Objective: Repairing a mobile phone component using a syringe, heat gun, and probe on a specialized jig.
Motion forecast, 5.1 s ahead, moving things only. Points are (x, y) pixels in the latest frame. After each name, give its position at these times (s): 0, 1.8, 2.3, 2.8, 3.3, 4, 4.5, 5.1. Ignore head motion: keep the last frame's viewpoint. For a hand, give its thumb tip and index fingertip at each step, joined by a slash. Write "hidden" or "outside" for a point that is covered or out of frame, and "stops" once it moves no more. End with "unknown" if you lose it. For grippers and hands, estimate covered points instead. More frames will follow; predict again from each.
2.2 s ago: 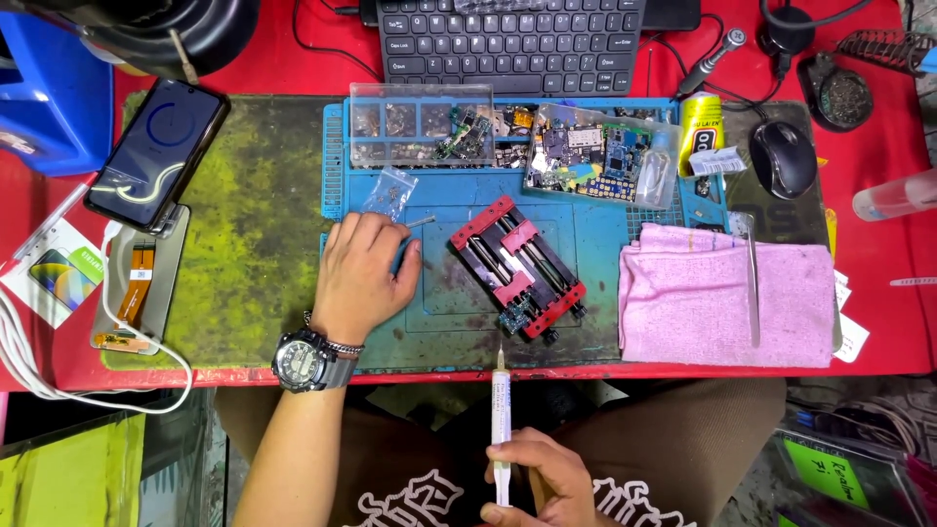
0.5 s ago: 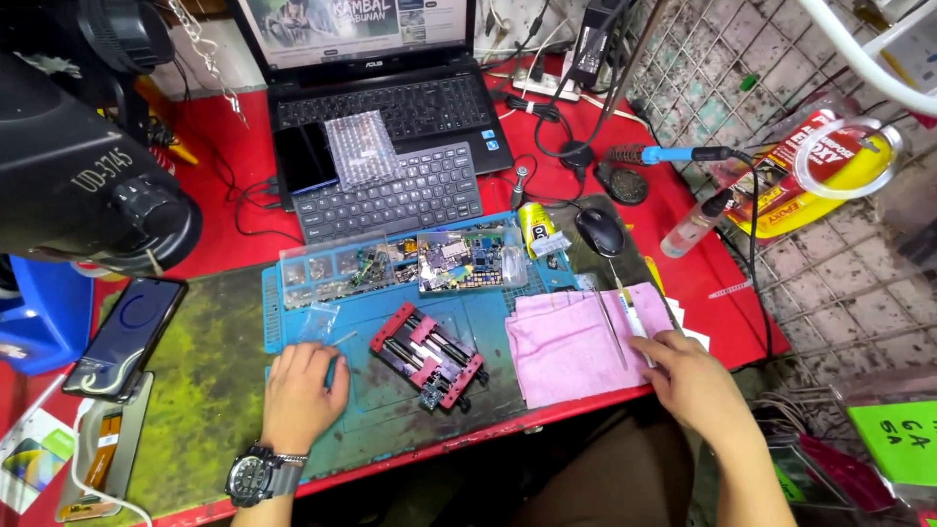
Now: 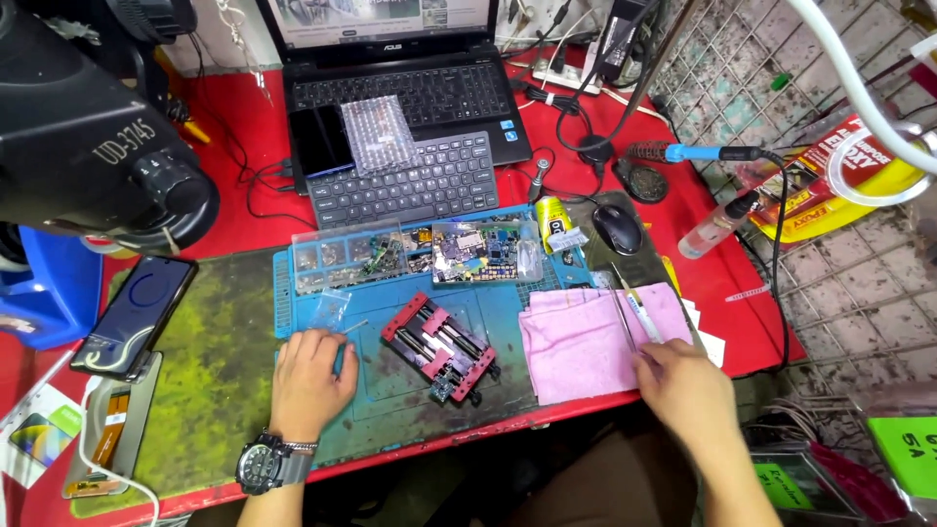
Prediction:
black heat gun: hidden outside outside outside (586, 302) (518, 278) (510, 231) (599, 239)
metal tweezers: (340, 357) hidden hidden (319, 389) (377, 413) (368, 408) (370, 405) (579, 410)
right hand: (634, 359)/(640, 349) outside outside unknown

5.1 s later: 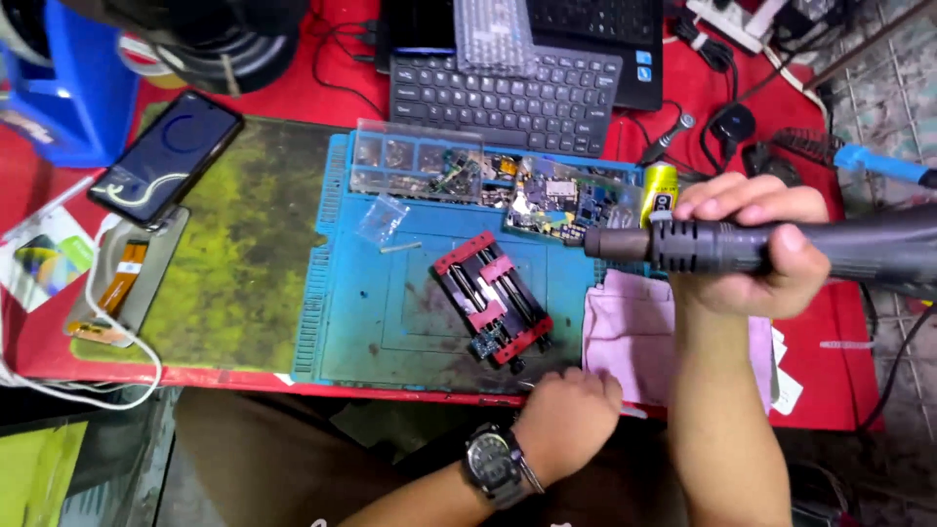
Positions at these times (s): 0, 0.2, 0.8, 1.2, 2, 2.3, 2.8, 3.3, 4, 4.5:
black heat gun: (791, 249) (771, 256) (645, 253) (636, 267) (608, 282) (606, 278) (612, 276) (613, 273) (606, 279) (607, 279)
metal tweezers: (622, 410) (622, 412) (398, 382) (392, 350) (398, 343) (406, 344) stops
left hand: (593, 404)/(599, 380) (594, 412)/(596, 412) (394, 387)/(418, 362) (393, 350)/(405, 341) (410, 347)/(407, 339) (415, 350)/(411, 340) (417, 350)/(414, 343) stops
right hand: (780, 234)/(746, 216) (756, 241)/(726, 227) (571, 268)/(568, 267) (562, 280)/(557, 282) (553, 297)/(543, 298) (549, 293)/(543, 297) (543, 291)/(537, 296) stops

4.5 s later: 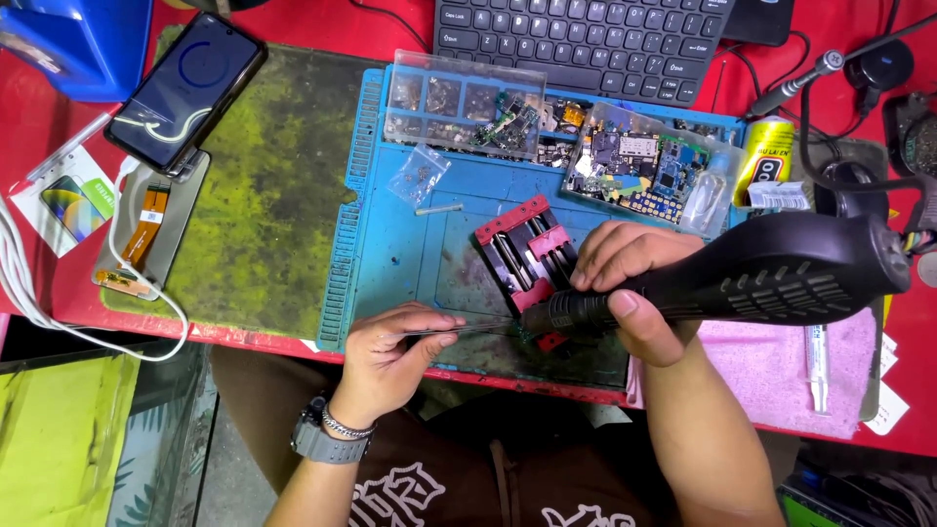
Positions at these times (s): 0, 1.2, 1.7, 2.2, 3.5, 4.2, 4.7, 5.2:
black heat gun: (703, 284) (709, 278) (722, 274) (724, 271) (724, 274) (721, 274) (718, 276) (708, 281)
right hand: (611, 296)/(597, 293) (611, 296)/(599, 290) (633, 283)/(632, 278) (640, 285)/(636, 277) (627, 289)/(624, 281) (623, 289)/(621, 281) (620, 289)/(618, 284) (611, 293)/(611, 287)

